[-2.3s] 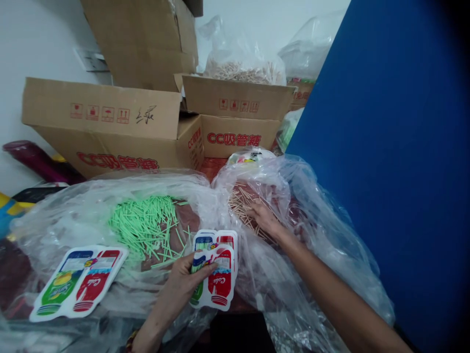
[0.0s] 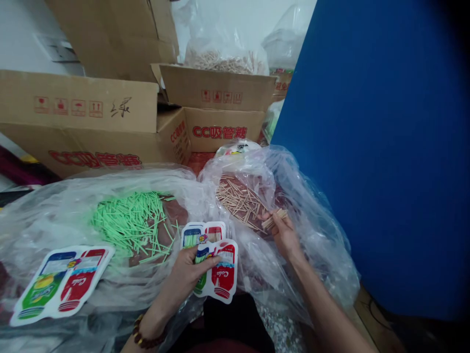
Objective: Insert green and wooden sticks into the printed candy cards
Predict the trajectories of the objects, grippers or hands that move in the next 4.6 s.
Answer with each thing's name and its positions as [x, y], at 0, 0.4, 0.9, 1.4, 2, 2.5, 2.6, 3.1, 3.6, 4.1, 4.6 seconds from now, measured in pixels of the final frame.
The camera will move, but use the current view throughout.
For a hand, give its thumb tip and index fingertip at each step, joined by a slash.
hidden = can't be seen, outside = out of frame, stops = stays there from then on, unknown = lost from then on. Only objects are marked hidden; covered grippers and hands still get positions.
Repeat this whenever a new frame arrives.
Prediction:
printed soda-bottle candy card: [215, 270] [219, 276] [220, 275] [217, 264] [209, 249] [204, 249] [204, 250] [205, 251] [205, 261] [212, 270] [208, 270]
bunch of wooden sticks: [274, 221] [246, 225] [243, 227] [244, 225] [222, 235] [217, 231] [217, 233] hidden hidden hidden hidden
single wooden stick: hidden hidden hidden hidden hidden hidden hidden hidden [256, 213] [233, 216] [233, 218]
left hand: [222, 257]/[223, 255] [226, 259]/[227, 259] [225, 261]/[225, 263] [223, 253]/[224, 249] [214, 236]/[215, 236] [212, 238]/[212, 235] [212, 237]/[213, 234] [215, 240]/[215, 238] [217, 249]/[216, 243] [223, 261]/[223, 251] [218, 260]/[219, 247]
right hand: [273, 212]/[269, 215] [248, 217]/[245, 215] [244, 219]/[241, 218] [234, 228]/[230, 229] [226, 235]/[221, 220] [214, 246]/[214, 234] [215, 246]/[215, 237] [242, 222]/[240, 221] [258, 220]/[255, 218] [239, 207]/[241, 202] [239, 207]/[241, 203]

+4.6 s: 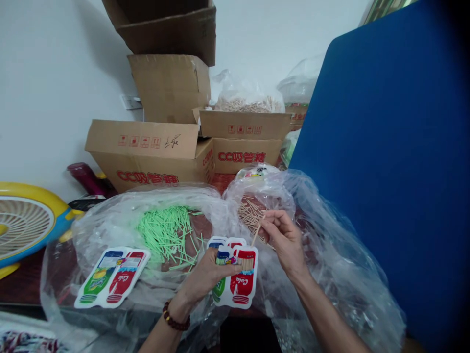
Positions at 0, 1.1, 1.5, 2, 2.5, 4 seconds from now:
printed soda-bottle candy card: [235, 277] [233, 277] [235, 277] [234, 272] [231, 269] [228, 265]
single wooden stick: [258, 230] [247, 237] [249, 237] hidden hidden hidden
left hand: [244, 267]/[244, 258] [244, 267]/[240, 254] [245, 267]/[243, 256] [247, 265]/[244, 255] [240, 256]/[239, 251] [238, 259]/[237, 252]
right hand: [264, 220]/[265, 217] [252, 229]/[254, 228] [251, 234]/[253, 232] [251, 235]/[247, 245] [246, 244]/[244, 237] [238, 262]/[238, 259]

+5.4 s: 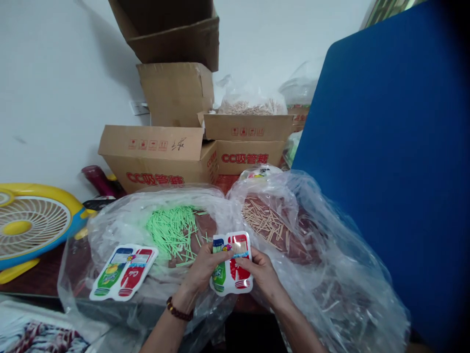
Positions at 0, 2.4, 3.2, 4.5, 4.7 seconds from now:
printed soda-bottle candy card: [231, 264] [227, 272] [232, 277] stops
left hand: [235, 253]/[234, 252] [229, 259]/[230, 254] [238, 266]/[240, 266] [238, 265]/[237, 261] [235, 262]/[236, 258]

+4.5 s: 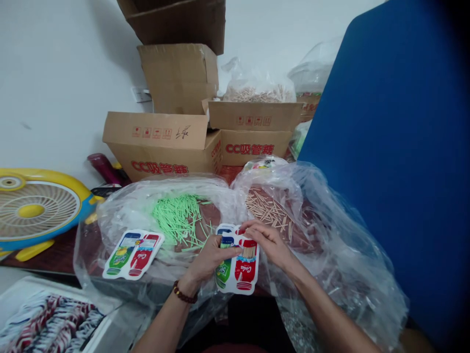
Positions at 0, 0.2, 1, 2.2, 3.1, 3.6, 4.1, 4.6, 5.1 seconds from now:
printed soda-bottle candy card: [237, 264] [236, 263] [227, 251] [233, 251] [229, 242] stops
printed soda-bottle candy card: [134, 253] [134, 253] [134, 253] [134, 253] [138, 256] [123, 254] [133, 260] [145, 287] [172, 288]
bunch of green sticks: hidden hidden hidden hidden hidden [172, 220] [185, 221] [190, 224] [193, 225]
left hand: [243, 251]/[241, 248] [240, 248]/[240, 245] [227, 236]/[225, 237] [225, 264]/[230, 243] [123, 248]/[117, 245] [106, 247]/[107, 245] [119, 256]/[121, 251] [134, 268]/[139, 262] [173, 264]/[174, 270]
right hand: [248, 231]/[241, 237] [247, 228]/[240, 232] [234, 246]/[232, 238] [245, 241]/[244, 235] [168, 225]/[170, 221] [171, 220]/[172, 224] [181, 222]/[183, 229] [186, 218]/[188, 218] [187, 216]/[192, 217]

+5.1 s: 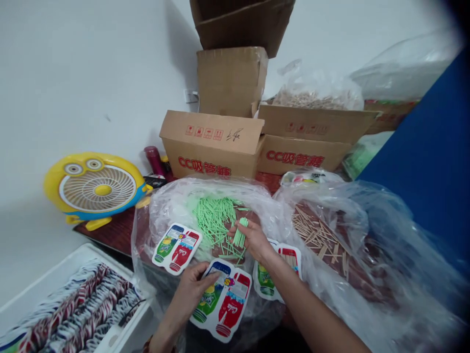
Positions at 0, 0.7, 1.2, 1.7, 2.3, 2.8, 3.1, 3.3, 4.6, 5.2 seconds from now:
printed soda-bottle candy card: [221, 299] [251, 306] [297, 322] [303, 317] [304, 301] [298, 283] [296, 277] [303, 276] [304, 276] [310, 280]
bunch of green sticks: [240, 232] [255, 255] [309, 257] [315, 262] [302, 262] hidden hidden hidden hidden hidden
left hand: [222, 272]/[220, 277] [249, 271]/[247, 275] [288, 279]/[282, 291] [297, 276]/[293, 282] [293, 267]/[293, 273] [284, 254]/[287, 262] [285, 252]/[287, 254] [295, 264]/[293, 257] [297, 267]/[297, 266] [302, 270]/[297, 261]
right hand: [236, 222]/[238, 223] [257, 261]/[257, 267] [311, 248]/[303, 248] [309, 263]/[302, 258] [301, 251]/[296, 249] [305, 257]/[292, 254] [300, 260]/[292, 256] [301, 259]/[291, 248] [302, 258]/[298, 260] [305, 255]/[299, 251]

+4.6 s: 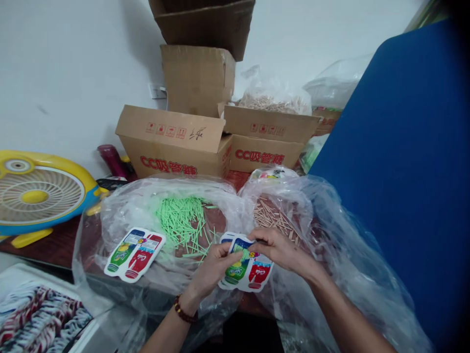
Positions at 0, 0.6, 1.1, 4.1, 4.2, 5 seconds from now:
printed soda-bottle candy card: [248, 263] [252, 264] [251, 268] [247, 281] stops
left hand: [245, 255]/[247, 255] [249, 258]/[248, 251] [254, 257]/[250, 248] [252, 264]/[251, 265] [251, 264]/[249, 265] [256, 271]/[255, 268]
right hand: [251, 247]/[247, 250] [253, 244]/[250, 241] [254, 249]/[253, 252] [274, 228]/[268, 227] unknown

